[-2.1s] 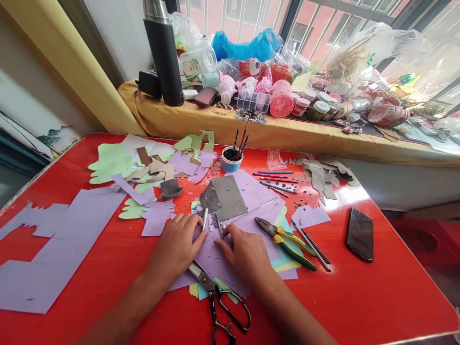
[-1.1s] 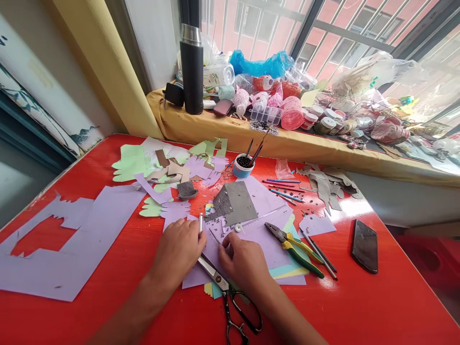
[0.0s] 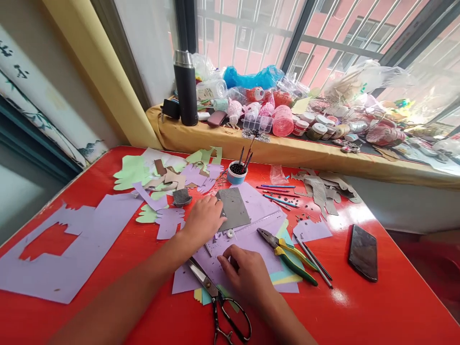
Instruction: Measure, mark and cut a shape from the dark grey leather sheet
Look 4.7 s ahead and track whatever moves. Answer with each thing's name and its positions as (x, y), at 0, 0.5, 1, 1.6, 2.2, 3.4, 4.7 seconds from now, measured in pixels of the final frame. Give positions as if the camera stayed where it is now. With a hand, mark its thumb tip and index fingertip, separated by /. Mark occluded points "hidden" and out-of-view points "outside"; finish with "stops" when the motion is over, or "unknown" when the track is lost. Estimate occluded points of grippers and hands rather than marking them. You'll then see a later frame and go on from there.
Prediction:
dark grey leather sheet: (233, 208) (230, 208) (214, 197) (210, 177) (239, 193) (232, 200) (250, 249)
large black-handled scissors: (216, 295) (216, 295) (216, 295) (216, 295) (216, 295) (216, 295) (163, 280)
left hand: (222, 214)/(220, 213) (217, 194)/(214, 198) (211, 174)/(204, 178) (202, 160)/(211, 159) (228, 176)/(238, 178) (216, 185)/(214, 184) (143, 270)/(166, 270)
right hand: (221, 256)/(222, 262) (221, 264)/(222, 270) (219, 265)/(221, 269) (224, 261)/(226, 267) (254, 224)/(252, 210) (239, 209)/(244, 221) (256, 250)/(262, 268)

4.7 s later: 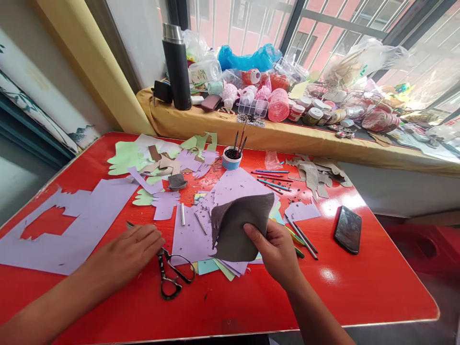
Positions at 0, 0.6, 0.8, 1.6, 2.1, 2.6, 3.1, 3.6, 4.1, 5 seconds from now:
dark grey leather sheet: (241, 225) (244, 250) (246, 252) (245, 255) (248, 256) (254, 259) (244, 261) stops
large black-handled scissors: (161, 255) (152, 244) stops
left hand: (141, 246)/(163, 247) (208, 255)/(212, 233) (222, 245)/(229, 228) (218, 234)/(219, 226) (216, 237)/(219, 225) (221, 245)/(231, 245) (213, 251)/(228, 246) (212, 250)/(223, 247) (192, 253)/(202, 247) (168, 258)/(179, 254)
right hand: (246, 224)/(251, 240) (250, 250)/(246, 255) (253, 252)/(249, 256) (267, 252)/(264, 263) (273, 253)/(285, 273) (283, 247)/(277, 256) (246, 239)/(241, 233) (243, 237)/(237, 230) stops

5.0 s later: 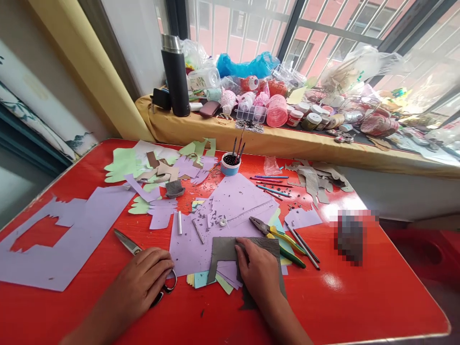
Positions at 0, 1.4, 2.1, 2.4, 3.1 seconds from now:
yellow and green pliers: (275, 237) (264, 228) (272, 215) (274, 213) (282, 221)
left hand: (163, 270)/(175, 266) (238, 221)/(234, 217) (238, 220)/(232, 217) (238, 220)/(230, 217) (237, 221)/(228, 220)
right hand: (240, 246)/(236, 241) (263, 230)/(265, 222) (268, 216)/(273, 214) (273, 212)/(275, 210) (299, 224)/(294, 224)

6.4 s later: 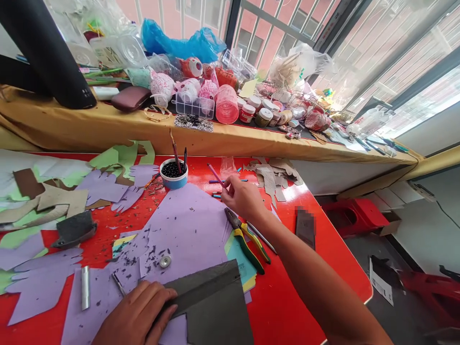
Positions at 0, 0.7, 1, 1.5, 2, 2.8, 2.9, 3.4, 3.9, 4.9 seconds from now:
clear plastic ruler: (201, 291) (196, 291) (198, 291) (200, 291) (198, 290) (197, 299) (196, 299) (198, 295) (185, 298) (188, 290)
pink pen: (218, 177) (226, 230) (229, 232) (232, 236) (234, 240) (245, 285) (243, 295) (238, 299) (231, 295) (222, 287)
left hand: (174, 304)/(179, 297) (171, 304)/(175, 302) (172, 304)/(175, 302) (172, 304)/(176, 302) (172, 304)/(176, 301) (165, 317)/(178, 304) (165, 335)/(183, 315) (180, 344)/(190, 307) (154, 326)/(165, 299) (173, 338)/(184, 314)
right hand: (226, 190)/(225, 188) (216, 236)/(214, 235) (220, 237)/(218, 236) (221, 241)/(217, 241) (222, 245)/(219, 243) (226, 275)/(217, 275) (227, 279)/(215, 275) (222, 288)/(212, 282) (217, 289)/(209, 281) (212, 290)/(204, 278)

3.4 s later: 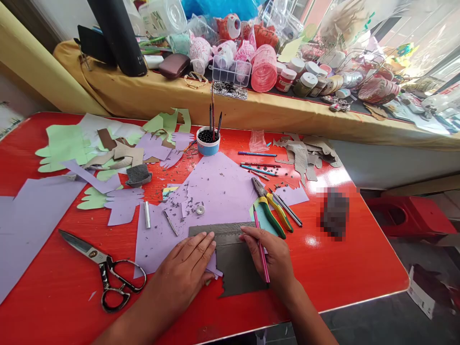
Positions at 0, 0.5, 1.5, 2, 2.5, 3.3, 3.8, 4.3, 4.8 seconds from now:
clear plastic ruler: (226, 238) (215, 237) (218, 234) (218, 233) (216, 231) (215, 229) (215, 231) (218, 232) (227, 229)
pink pen: (261, 245) (254, 242) (247, 237) (246, 233) (246, 231) (246, 230) (244, 231) (242, 230) (253, 239)
left hand: (211, 267)/(218, 246) (193, 249)/(200, 235) (206, 261)/(214, 249) (203, 260)/(209, 242) (106, 234)/(54, 267) (176, 248)/(194, 241) (192, 258)/(187, 259) (197, 262)/(192, 270) (188, 261)/(183, 272)
right hand: (246, 236)/(238, 230) (241, 237)/(235, 229) (237, 239)/(231, 227) (237, 234)/(230, 224) (236, 232)/(229, 223) (236, 231)/(230, 222) (236, 232)/(228, 224) (236, 232)/(230, 228) (246, 236)/(242, 244)

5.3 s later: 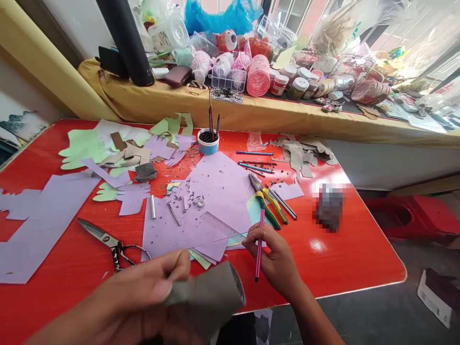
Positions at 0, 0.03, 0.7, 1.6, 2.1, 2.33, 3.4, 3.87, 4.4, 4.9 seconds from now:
dark grey leather sheet: (207, 289) (205, 293) (202, 272) (203, 272) (206, 263) (209, 263) (216, 265) stops
clear plastic ruler: (226, 225) (226, 225) (228, 220) (229, 214) (237, 209) (231, 213) (217, 213) stops
pink pen: (259, 244) (260, 245) (256, 239) (255, 230) (262, 231) (254, 229) (240, 212) (241, 211) (241, 211) (244, 209)
right hand: (247, 239)/(249, 248) (248, 239)/(249, 248) (247, 234)/(246, 242) (245, 227)/(243, 232) (251, 226)/(250, 232) (247, 226)/(244, 234) (233, 214)/(226, 211) (234, 212)/(226, 210) (235, 212)/(228, 209) (236, 211)/(231, 207)

